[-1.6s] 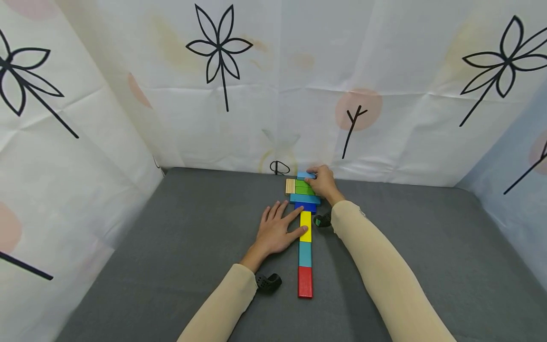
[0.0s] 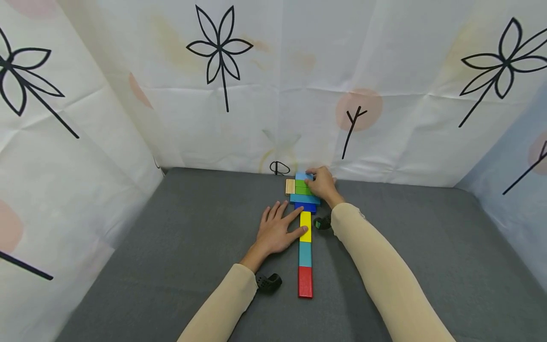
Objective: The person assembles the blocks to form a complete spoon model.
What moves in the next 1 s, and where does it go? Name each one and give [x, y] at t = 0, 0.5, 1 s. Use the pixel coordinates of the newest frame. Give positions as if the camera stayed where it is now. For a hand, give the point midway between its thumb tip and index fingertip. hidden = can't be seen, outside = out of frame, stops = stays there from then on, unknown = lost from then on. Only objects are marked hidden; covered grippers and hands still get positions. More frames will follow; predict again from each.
right hand: [304, 176] [314, 177] [324, 189]

